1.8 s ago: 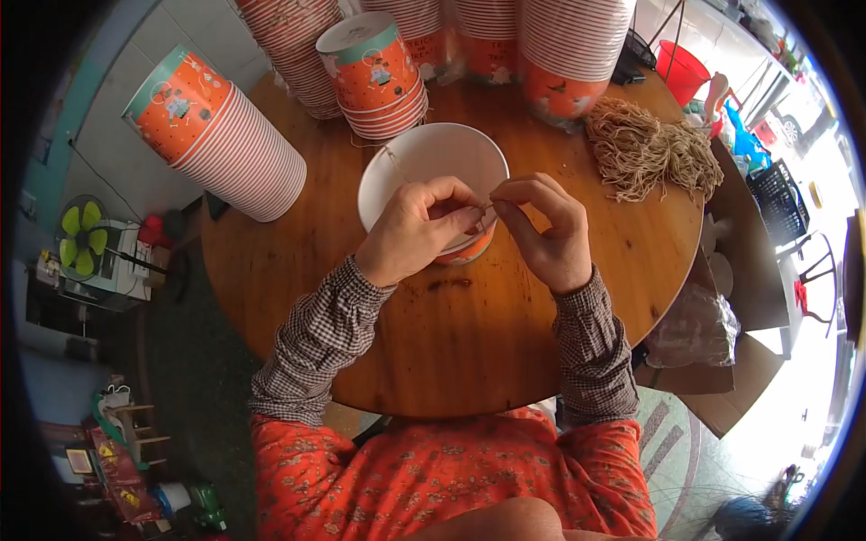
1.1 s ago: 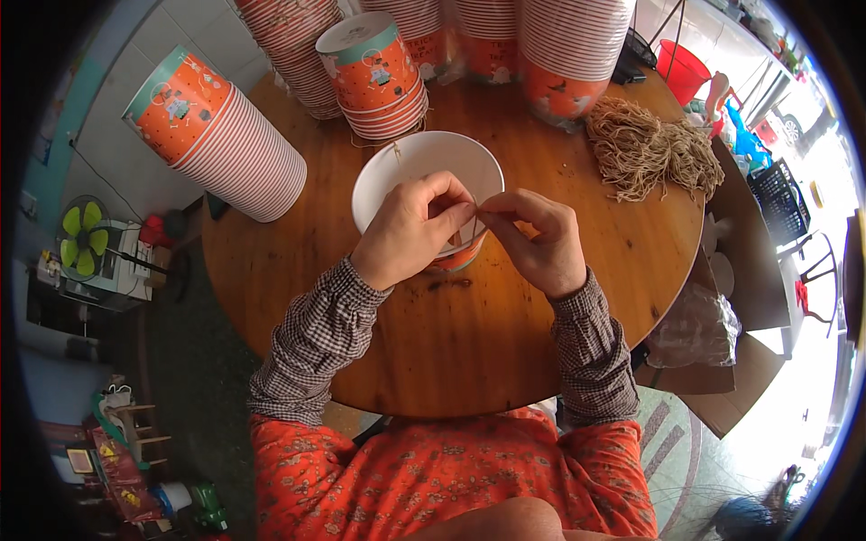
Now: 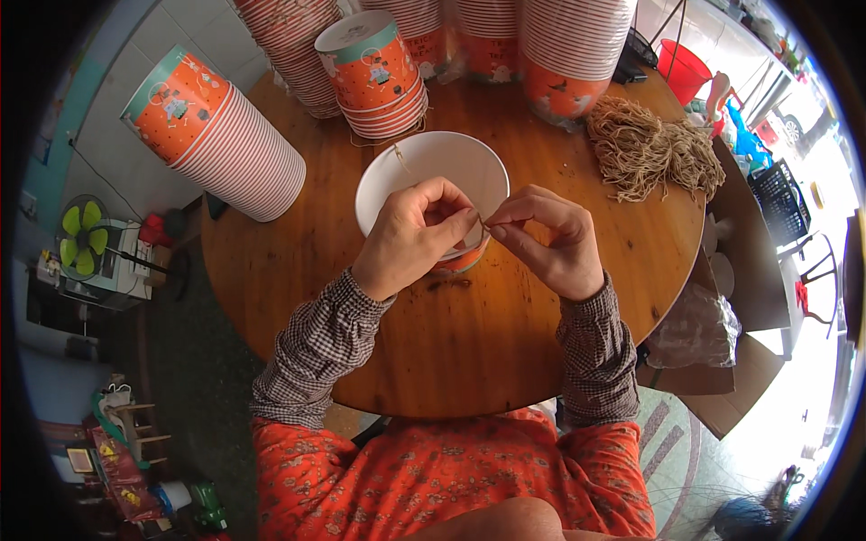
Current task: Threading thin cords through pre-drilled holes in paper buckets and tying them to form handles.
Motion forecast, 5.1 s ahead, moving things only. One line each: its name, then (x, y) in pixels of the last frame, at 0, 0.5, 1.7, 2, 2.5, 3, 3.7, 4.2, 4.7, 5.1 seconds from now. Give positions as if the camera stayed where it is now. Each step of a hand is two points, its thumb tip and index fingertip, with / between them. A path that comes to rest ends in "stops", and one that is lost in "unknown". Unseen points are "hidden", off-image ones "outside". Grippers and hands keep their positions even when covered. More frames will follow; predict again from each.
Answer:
orange paper bucket: (432, 196) (429, 196) (427, 197) (428, 196) (426, 196) (423, 193) (415, 197) (413, 199) (407, 200) (414, 201)
thin tan cord: (482, 223) (477, 218) (472, 216) (473, 222) (474, 219) (468, 218) (470, 217) (468, 219) (466, 212) (474, 213)
left hand: (469, 213)/(469, 213) (477, 222)/(487, 219) (462, 212)/(473, 204) (461, 213)/(464, 206) (463, 225)/(466, 216) (457, 217)/(456, 209) (458, 216)/(462, 209) (454, 213)/(464, 222) (454, 206)/(469, 214) (467, 216)/(473, 221)
right hand: (496, 233)/(494, 222) (478, 227)/(479, 213) (483, 227)/(488, 217) (485, 234)/(490, 222) (480, 229)/(487, 219) (479, 227)/(485, 218) (478, 229)/(484, 219) (478, 224)/(480, 217) (477, 224)/(479, 207) (480, 220)/(484, 215)

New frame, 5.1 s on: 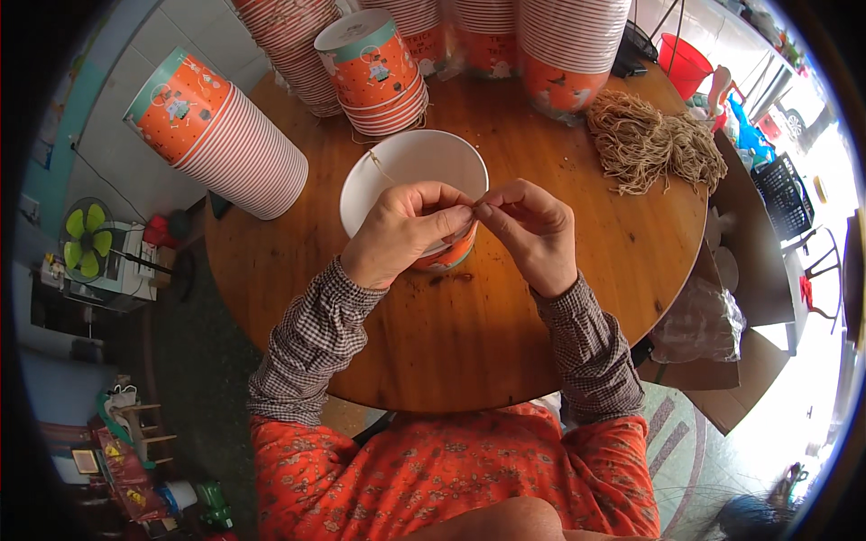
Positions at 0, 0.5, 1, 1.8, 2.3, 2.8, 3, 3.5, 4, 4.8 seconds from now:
orange paper bucket: (414, 195) (412, 196) (411, 195) (410, 195) (408, 191) (409, 190) (413, 190) (420, 188) (459, 193) (447, 45)
thin tan cord: (474, 206) (473, 207) (476, 210) (486, 211) (481, 214) (476, 218) (476, 214) (455, 212) (458, 227) (353, 155)
left hand: (466, 209)/(473, 214) (466, 209)/(473, 213) (465, 211)/(477, 212) (474, 219)/(480, 216) (463, 222)/(462, 220) (458, 229)/(458, 223) (471, 221)/(472, 204) (442, 222)/(436, 213) (453, 269)/(448, 264) (376, 225)/(346, 186)
right hand: (480, 213)/(483, 208) (480, 212)/(482, 205) (487, 204)/(488, 203) (495, 198)/(496, 197) (500, 195)/(501, 193) (496, 199)/(499, 194) (482, 208)/(486, 201) (477, 170)/(476, 137) (446, 162)/(429, 139) (478, 90)/(482, 77)

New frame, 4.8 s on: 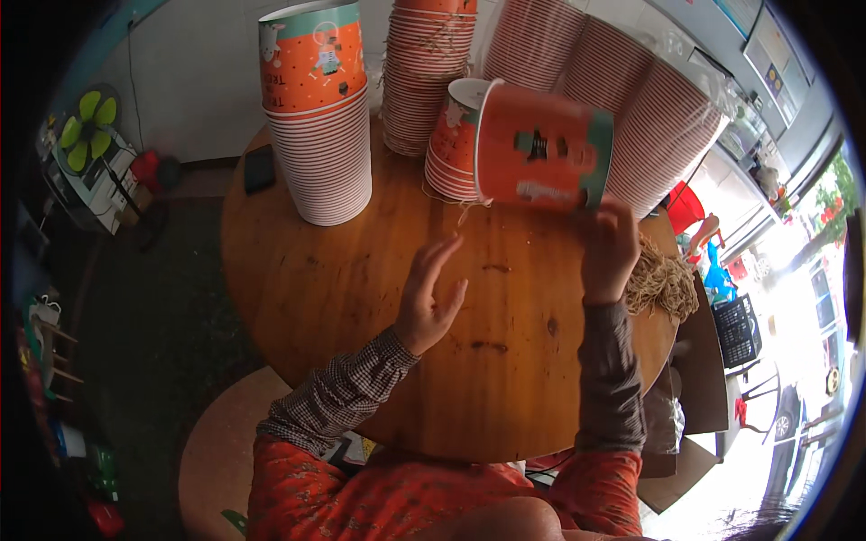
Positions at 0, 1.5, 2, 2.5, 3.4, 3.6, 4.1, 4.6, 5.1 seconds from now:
orange paper bucket: (541, 149) (472, 133) (463, 128) stops
orange paper bucket: (313, 57) (313, 57) (308, 55) (390, 124) (522, 261) (522, 261) (491, 248) (474, 242) (474, 245)
left hand: (463, 280)/(458, 238) (481, 315)/(487, 282) (472, 300)/(473, 273) (464, 296)/(463, 268) (461, 296)/(448, 252) (473, 295)/(469, 256) (487, 298)/(499, 283) (477, 295)/(492, 281) (495, 338)/(520, 330)
right hand: (587, 212)/(596, 206) (468, 75)/(466, 65) (315, 6)/(328, 2) outside (568, 285)/(568, 282) (633, 282)/(636, 281) (627, 276)/(627, 276) (627, 280)/(628, 277) (619, 272)/(620, 275)

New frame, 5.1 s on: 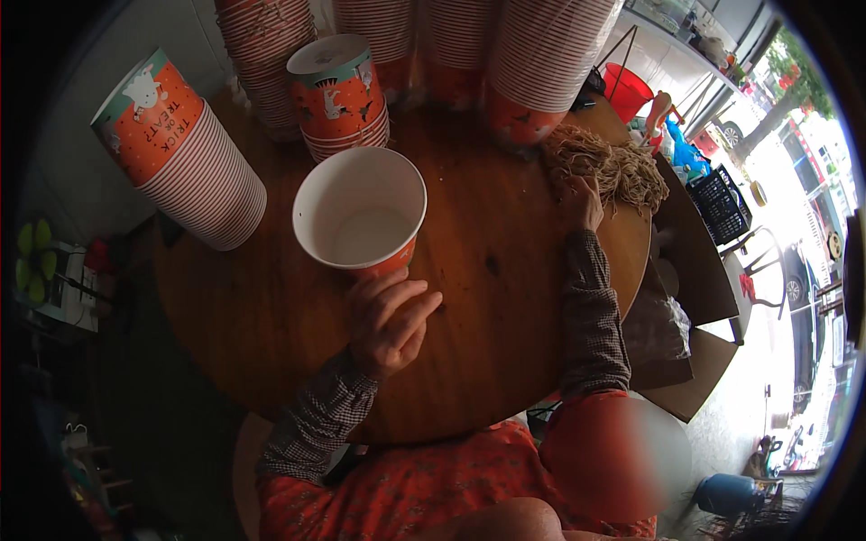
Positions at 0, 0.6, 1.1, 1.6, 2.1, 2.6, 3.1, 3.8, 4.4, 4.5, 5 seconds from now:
orange paper bucket: (360, 212) (360, 212) (360, 212) (360, 212) (360, 212) (360, 212) (360, 212) (354, 215) (364, 219) (374, 227) (391, 236)
thin tan cord: hidden (534, 211) (489, 255) (491, 255) (495, 258) (494, 257) (512, 246) (523, 242) (520, 246) (515, 247) (509, 263)
left hand: (414, 308)/(435, 294) (429, 291)/(441, 305) (409, 284)/(407, 293) (410, 290)/(408, 291) (410, 289)/(407, 292) (407, 291)/(406, 292) (401, 301)/(397, 296) (373, 258)/(370, 248) (396, 248)/(392, 231) (406, 250)/(405, 225) (416, 268)/(415, 234)
right hand: (564, 179)/(568, 181) (468, 239)/(470, 234) (425, 303)/(421, 291) (429, 292)/(430, 285) (429, 290)/(433, 288) (428, 295)/(432, 287) (435, 270)/(438, 272) (451, 249)/(450, 255) (444, 244)/(442, 247) (444, 248)/(441, 255) (434, 264)/(439, 261)

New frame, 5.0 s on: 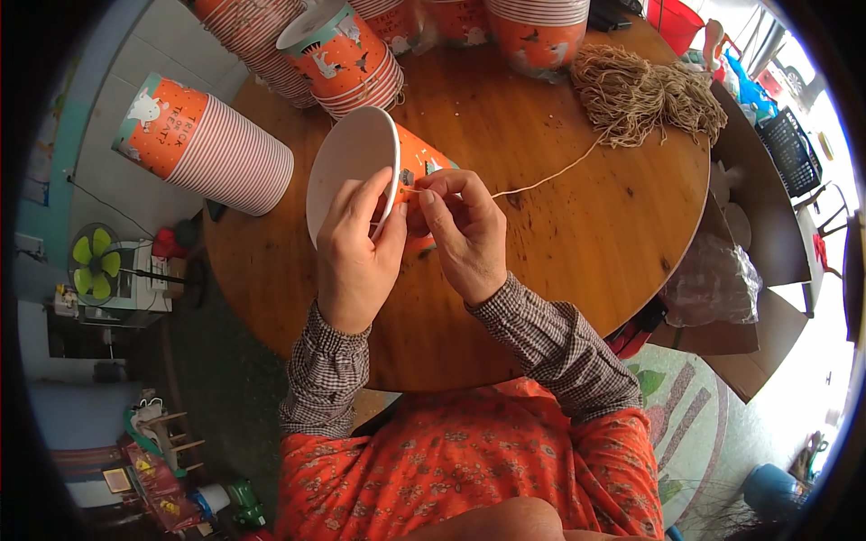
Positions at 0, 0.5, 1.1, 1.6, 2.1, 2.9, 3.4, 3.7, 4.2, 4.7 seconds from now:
orange paper bucket: (374, 176) (374, 177) (363, 182) (345, 199) (318, 200) (333, 174) (337, 167) (348, 165) (363, 159) (355, 163)
thin tan cord: (511, 192) (513, 193) (502, 180) (494, 204) (462, 189) (410, 173) (409, 157) (420, 178) (438, 187) (427, 186)
left hand: (397, 205)/(389, 170) (408, 208)/(409, 181) (401, 185)/(398, 183) (381, 191)/(381, 187) (355, 194)/(351, 181) (382, 177)/(377, 170) (385, 157)/(382, 157) (411, 170)/(408, 167) (424, 185)/(426, 185) (410, 170)/(415, 173)
right hand: (422, 198)/(430, 195) (427, 197)/(434, 196) (431, 200)/(434, 173) (416, 215)/(399, 184) (373, 193)/(375, 177) (403, 185)/(405, 174) (428, 191)/(428, 185) (434, 185)/(424, 171) (443, 162)/(436, 147) (428, 172)/(430, 145)

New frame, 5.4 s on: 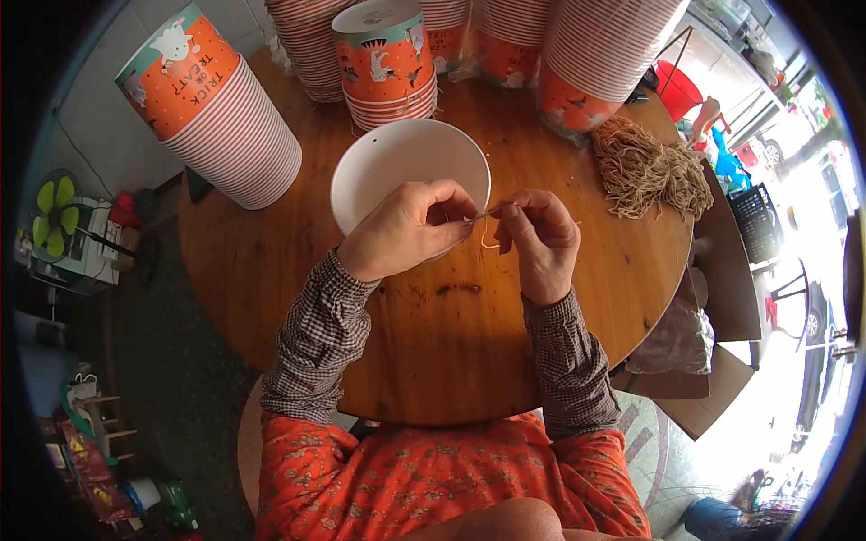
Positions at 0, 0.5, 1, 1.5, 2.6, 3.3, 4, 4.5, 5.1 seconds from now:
orange paper bucket: (410, 185) (401, 189) (403, 188) (402, 188) (402, 188) (400, 188) (397, 189) (394, 189) (389, 188)
thin tan cord: (484, 230) (478, 206) (486, 230) (482, 218) (480, 216) (482, 219) (485, 233) (480, 213) (483, 213)
left hand: (472, 223)/(471, 218) (459, 198)/(454, 198) (475, 213)/(475, 207) (478, 220)/(476, 191) (473, 210)/(470, 204) (470, 211)/(471, 203) (474, 212)/(476, 215) (468, 206)/(468, 207) (465, 214)/(462, 208)
right hand: (506, 208)/(503, 203) (489, 221)/(493, 211) (493, 225)/(494, 217) (487, 217)/(484, 212) (482, 223)/(489, 215) (488, 216)/(494, 207) (486, 223)/(491, 210) (497, 210)/(492, 222) (506, 207)/(505, 217)

